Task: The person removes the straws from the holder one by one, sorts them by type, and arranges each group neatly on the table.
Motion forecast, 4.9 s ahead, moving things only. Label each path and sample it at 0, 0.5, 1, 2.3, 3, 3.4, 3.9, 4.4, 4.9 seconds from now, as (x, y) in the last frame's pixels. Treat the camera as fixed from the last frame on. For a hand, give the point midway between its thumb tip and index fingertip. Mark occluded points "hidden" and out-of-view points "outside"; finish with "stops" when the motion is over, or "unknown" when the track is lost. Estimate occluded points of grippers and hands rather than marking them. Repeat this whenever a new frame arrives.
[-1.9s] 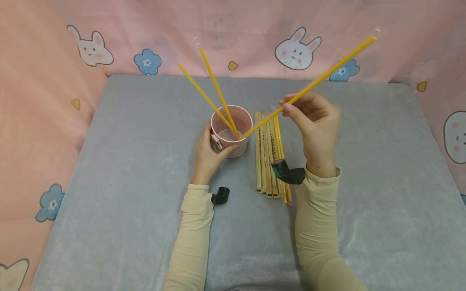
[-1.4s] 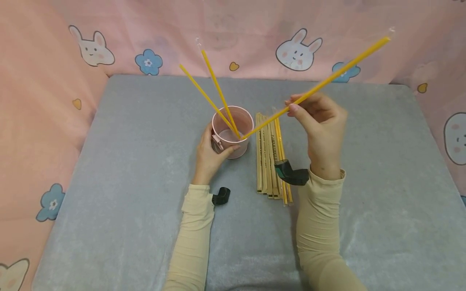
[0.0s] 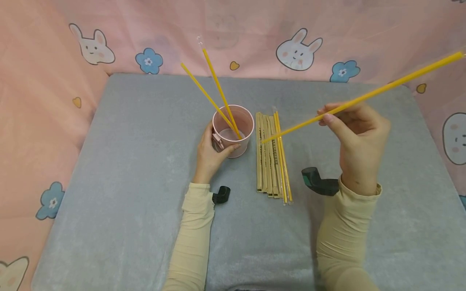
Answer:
yellow straw in clear wrapper: (351, 103) (349, 108) (341, 114) (302, 139) (295, 146) (292, 149) (290, 150) stops
right hand: (331, 111) (330, 117) (328, 124) (305, 138) (298, 143) (297, 144) (295, 146) stops

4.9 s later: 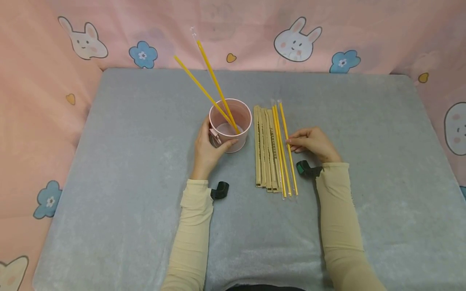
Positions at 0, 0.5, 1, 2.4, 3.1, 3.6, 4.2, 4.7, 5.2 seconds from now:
right hand: (293, 141) (292, 141) (292, 142) (292, 142) (294, 138) (293, 126) (258, 103) (232, 94) (226, 94)

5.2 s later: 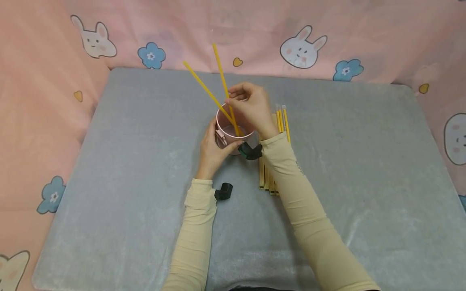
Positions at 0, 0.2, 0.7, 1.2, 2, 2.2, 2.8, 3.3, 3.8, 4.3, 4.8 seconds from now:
yellow straw in clear wrapper: (226, 91) (226, 92) (225, 91) (226, 91) (254, 94) (265, 95) (305, 98) (342, 98) (345, 105) (327, 129) (318, 143)
right hand: (234, 97) (233, 98) (232, 99) (234, 99) (254, 108) (261, 111) (293, 107) (322, 105) (333, 115) (327, 136) (320, 144)

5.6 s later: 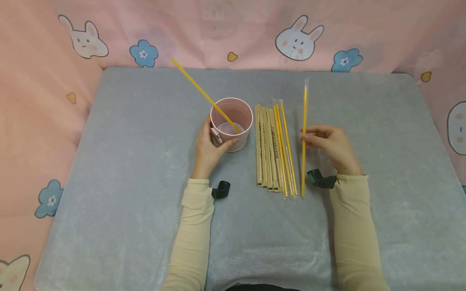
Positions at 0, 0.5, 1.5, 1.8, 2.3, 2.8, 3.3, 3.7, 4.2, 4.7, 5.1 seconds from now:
yellow straw in clear wrapper: (304, 142) (299, 145) (294, 149) stops
right hand: (308, 134) (303, 136) (298, 139) (298, 139) (298, 139) (298, 139) (299, 138) (299, 138) (299, 138) (302, 137) (299, 133)

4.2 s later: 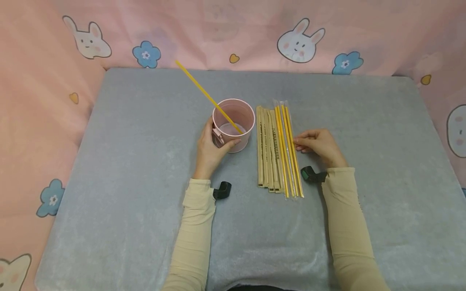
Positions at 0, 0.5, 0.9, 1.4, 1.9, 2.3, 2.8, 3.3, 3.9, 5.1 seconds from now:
yellow straw in clear wrapper: (209, 98) (209, 98) (209, 98) (209, 98) (209, 98) (209, 98) (209, 98) (209, 96) (208, 97) (234, 97)
right hand: (300, 139) (303, 139) (300, 135) (285, 132) (265, 120) (244, 114) (229, 113) (227, 110) (227, 115) (235, 124)

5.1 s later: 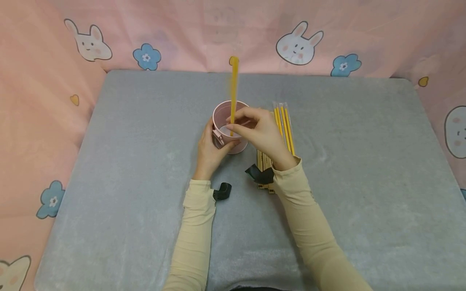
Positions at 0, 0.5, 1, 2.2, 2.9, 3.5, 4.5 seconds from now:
yellow straw in clear wrapper: (234, 99) (270, 112) (300, 111) (354, 92) (328, 96) (308, 125) (301, 143)
right hand: (235, 125) (250, 128) (269, 122) (316, 112) (314, 123) (309, 133) (305, 150)

